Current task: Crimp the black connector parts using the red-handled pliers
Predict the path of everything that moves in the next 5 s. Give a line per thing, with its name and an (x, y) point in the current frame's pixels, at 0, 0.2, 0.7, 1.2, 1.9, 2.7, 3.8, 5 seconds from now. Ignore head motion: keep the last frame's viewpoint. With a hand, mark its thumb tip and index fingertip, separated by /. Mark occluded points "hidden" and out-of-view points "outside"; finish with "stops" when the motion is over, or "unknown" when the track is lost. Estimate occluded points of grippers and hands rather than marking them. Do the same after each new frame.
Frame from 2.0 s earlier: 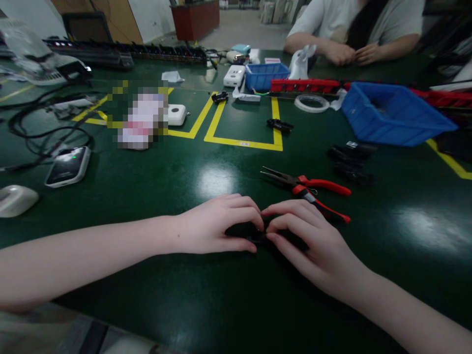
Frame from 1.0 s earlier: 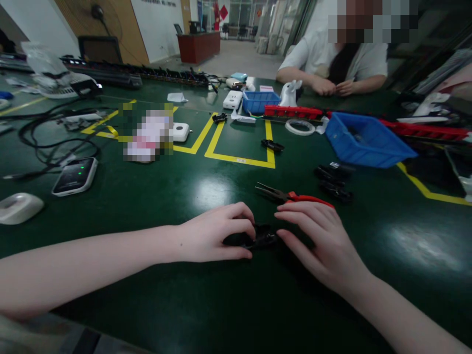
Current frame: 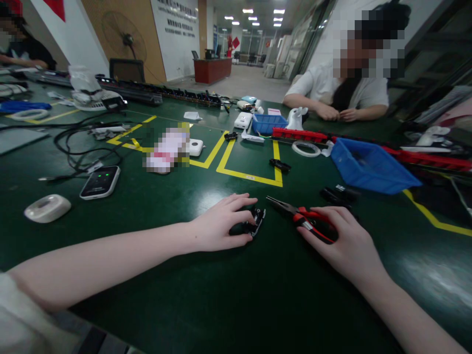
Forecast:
red-handled needle-nose pliers: (302, 216) (306, 217) (300, 229) (294, 234) (292, 234) (295, 235) (298, 235) (299, 235)
left hand: (250, 240)/(253, 228) (250, 241)/(253, 230) (251, 234)/(250, 223) (250, 235)/(250, 223) (250, 234)/(250, 222) (250, 236)/(253, 223) (251, 236)/(267, 218) (250, 236)/(262, 222)
right hand: (301, 228)/(309, 211) (309, 228)/(314, 208) (306, 240)/(307, 218) (302, 245)/(302, 221) (300, 243)/(303, 225) (305, 244)/(306, 223) stops

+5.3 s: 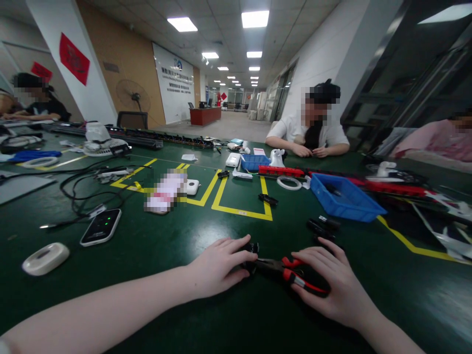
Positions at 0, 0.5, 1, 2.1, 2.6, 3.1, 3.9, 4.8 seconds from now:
black connector part: (251, 258) (251, 259) (250, 257) (249, 259) (248, 260) (250, 260) (245, 266) (248, 266)
left hand: (245, 275)/(256, 258) (245, 274)/(254, 262) (243, 272)/(254, 262) (243, 273)/(255, 262) (243, 273)/(256, 253) (246, 275)/(254, 259) (249, 284)/(252, 254) (247, 285)/(254, 268)

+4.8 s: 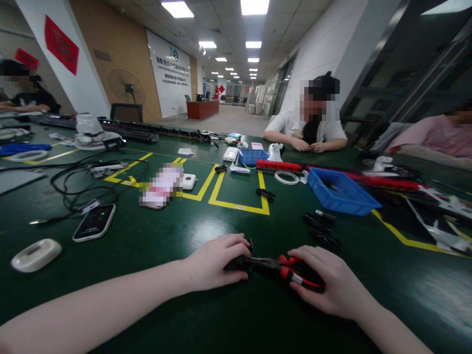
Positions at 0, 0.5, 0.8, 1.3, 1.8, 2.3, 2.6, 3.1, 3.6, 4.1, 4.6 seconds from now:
left hand: (244, 278)/(251, 261) (244, 277)/(251, 260) (243, 273)/(250, 258) (242, 272)/(249, 258) (243, 271)/(254, 242) (242, 272)/(257, 245) (243, 272)/(257, 246) (244, 275)/(255, 250) stops

